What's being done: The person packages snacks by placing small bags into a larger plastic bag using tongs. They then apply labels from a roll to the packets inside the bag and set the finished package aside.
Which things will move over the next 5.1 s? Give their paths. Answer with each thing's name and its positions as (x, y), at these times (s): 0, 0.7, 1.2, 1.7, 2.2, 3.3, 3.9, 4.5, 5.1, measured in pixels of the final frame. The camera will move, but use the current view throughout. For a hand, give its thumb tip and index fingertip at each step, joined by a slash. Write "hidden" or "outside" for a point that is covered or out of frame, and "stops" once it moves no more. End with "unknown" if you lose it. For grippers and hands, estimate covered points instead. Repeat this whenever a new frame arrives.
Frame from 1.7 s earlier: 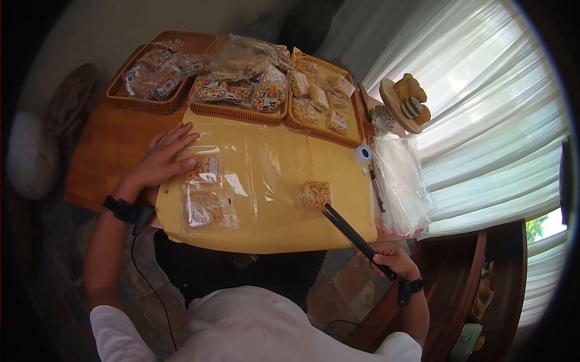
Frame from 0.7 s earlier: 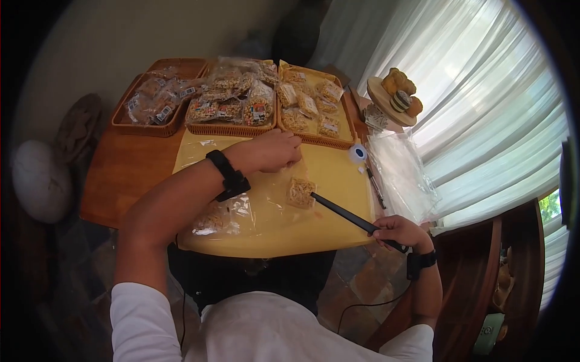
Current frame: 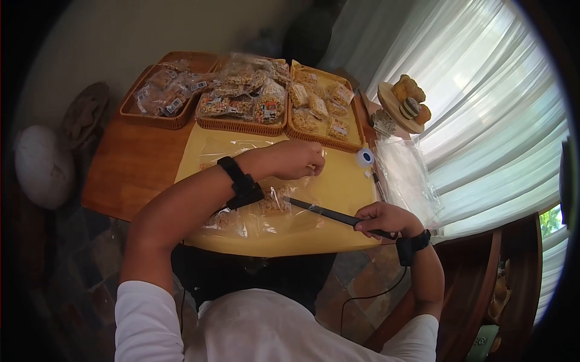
black tongs: (337, 216) (325, 219) (316, 209) (313, 192) (301, 179) (295, 161) (305, 173) (323, 187) (304, 178)
yellow snack packet: (275, 201) (269, 199) (257, 189) (259, 168) (247, 155) (239, 152) (239, 152) (268, 159) (243, 157)
left hand: (310, 175)/(314, 174) (203, 189)/(202, 149) (208, 206)/(211, 159) (208, 209)/(210, 158) (207, 216)/(212, 165) (199, 164)/(198, 138) (241, 155)/(242, 138) (243, 169)/(246, 139) (232, 176)/(229, 138)
right hand: (357, 229)/(360, 233) (353, 238)/(356, 224) (340, 224)/(343, 209) (338, 216)/(342, 202) (326, 204)/(329, 193) (319, 183)/(324, 175) (324, 195)/(333, 190) (339, 202)/(348, 213) (325, 195)/(334, 202)

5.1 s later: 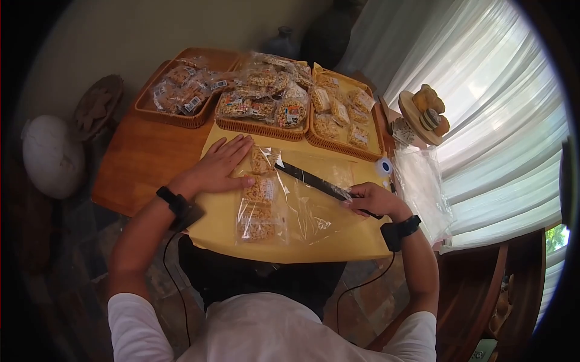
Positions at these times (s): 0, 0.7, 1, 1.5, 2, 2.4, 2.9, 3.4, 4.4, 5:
black tongs: (324, 186) (334, 196) (337, 200) (339, 199) (365, 212) (413, 185) (399, 164) (397, 165) (385, 164) (394, 179)
yellow snack packet: (264, 161) (276, 164) (274, 164) (270, 160) stops
left hand: (252, 181)/(249, 141) (277, 184)/(285, 162) (282, 174)/(286, 157) (272, 210)/(279, 186) (269, 174)/(273, 150) (241, 176)/(247, 150) stops
right hand: (345, 205)/(353, 212) (346, 219)/(359, 229) (345, 222)/(359, 232) (347, 221)/(359, 234) (376, 233)/(381, 242) (423, 199)/(416, 210) (409, 168)/(405, 182) (405, 177)/(405, 189) (392, 174)/(391, 181) (402, 190)/(400, 197)

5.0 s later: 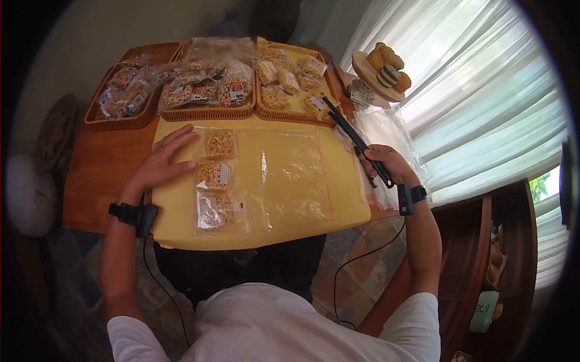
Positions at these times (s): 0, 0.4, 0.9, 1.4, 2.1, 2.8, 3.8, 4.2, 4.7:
black tongs: (356, 140) (376, 205) (365, 191) (362, 182) (360, 131) (264, 62) (291, 72) (378, 156) (366, 200)
yellow snack packet: (318, 106) (338, 174) (325, 163) (323, 151) (324, 100) (306, 101) stops
multicolored snack packet: (235, 91) (235, 91) (235, 91) (235, 91) (235, 91) (235, 91) (241, 83) (336, 129) (325, 169)
left hand: (193, 167)/(195, 135) (192, 191)/(197, 136) (192, 199)/(200, 138) stops
right hand: (367, 151)/(365, 159) (387, 217)/(385, 222) (375, 205)/(374, 210) (372, 195)/(369, 201) (369, 142)/(368, 152) (302, 59)/(301, 51) (330, 75)/(333, 76) (394, 173)/(392, 176) (381, 214)/(378, 220)

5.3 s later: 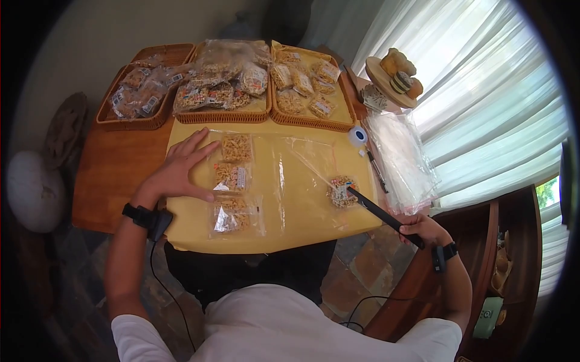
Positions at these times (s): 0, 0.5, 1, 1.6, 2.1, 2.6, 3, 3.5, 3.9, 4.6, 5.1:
black tongs: (383, 215) (376, 204) (364, 213) (322, 189) (362, 179) (279, 82) (259, 77) (264, 73) (382, 162) (374, 234) (347, 173)
multicolored snack packet: (343, 191) (335, 177) (313, 201) (285, 211) (283, 216) stops
multicolored snack packet: hidden hidden hidden hidden hidden hidden (212, 60) (211, 54) (339, 125) (341, 206) (314, 174)
right hand: (400, 230)/(395, 233) (391, 220)/(386, 225) (384, 221)/(381, 224) (356, 196)/(350, 188) (392, 188)/(390, 186) (294, 85)/(295, 101) (266, 78)/(274, 93) (276, 80)/(281, 91) (396, 181)/(392, 191) (388, 251)/(388, 259) (375, 189)/(375, 189)

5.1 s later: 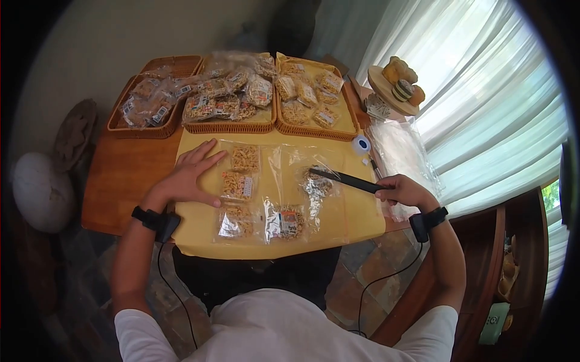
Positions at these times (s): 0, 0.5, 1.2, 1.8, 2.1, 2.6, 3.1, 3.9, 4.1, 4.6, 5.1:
black tongs: (350, 181) (364, 192) (359, 188) (356, 191) (337, 193) (346, 198) (348, 208) (248, 107) (263, 108) (395, 219) (371, 220)
multicolored snack packet: (317, 183) (322, 189) (304, 178) (301, 178) (285, 182) (286, 181) (284, 185) stops
multicolored snack packet: hidden hidden hidden hidden hidden hidden hidden (205, 87) (208, 84) (367, 177) (333, 184)
right hand: (378, 197)/(377, 196) (390, 205)/(388, 203) (385, 204)/(385, 199) (380, 211)/(380, 212) (365, 211)/(366, 212) (367, 214)/(374, 220) (372, 221)/(371, 226) (256, 107)/(260, 122) (276, 117)/(280, 129) (405, 237)/(405, 245) (382, 231)/(381, 239)

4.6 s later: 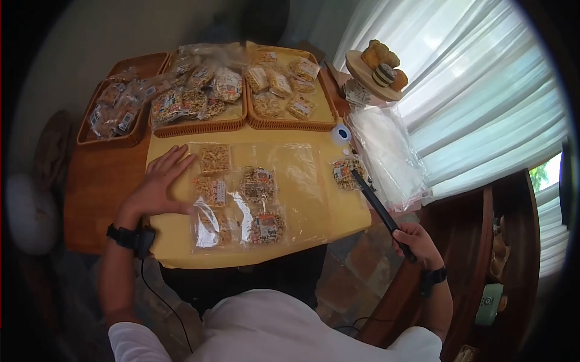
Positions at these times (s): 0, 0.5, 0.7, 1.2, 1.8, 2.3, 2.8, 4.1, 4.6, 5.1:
black tongs: (382, 212) (356, 214) (341, 194) (341, 181) (346, 170) (341, 159) (347, 179) (321, 144) (355, 217) (336, 201)
multicolored snack packet: (349, 173) (312, 184) (296, 168) (294, 172) (297, 177) (287, 170) (287, 170) (291, 169) (288, 172) (286, 167)
left hand: (192, 217)/(192, 156) (192, 215)/(193, 155) (192, 209)/(192, 153) (239, 205)/(243, 163) (241, 213)/(248, 168) (241, 213)/(249, 168) (240, 214)/(247, 168) (244, 216)/(251, 172) (244, 216)/(250, 172) unknown
right hand: (393, 230)/(393, 239) (369, 226)/(368, 233) (357, 205)/(357, 214) (362, 190)/(362, 196) (367, 178)/(369, 184) (368, 173)/(368, 169) (367, 194)/(372, 203) (354, 143)/(352, 137) (376, 226)/(376, 235) (353, 217)/(358, 227)

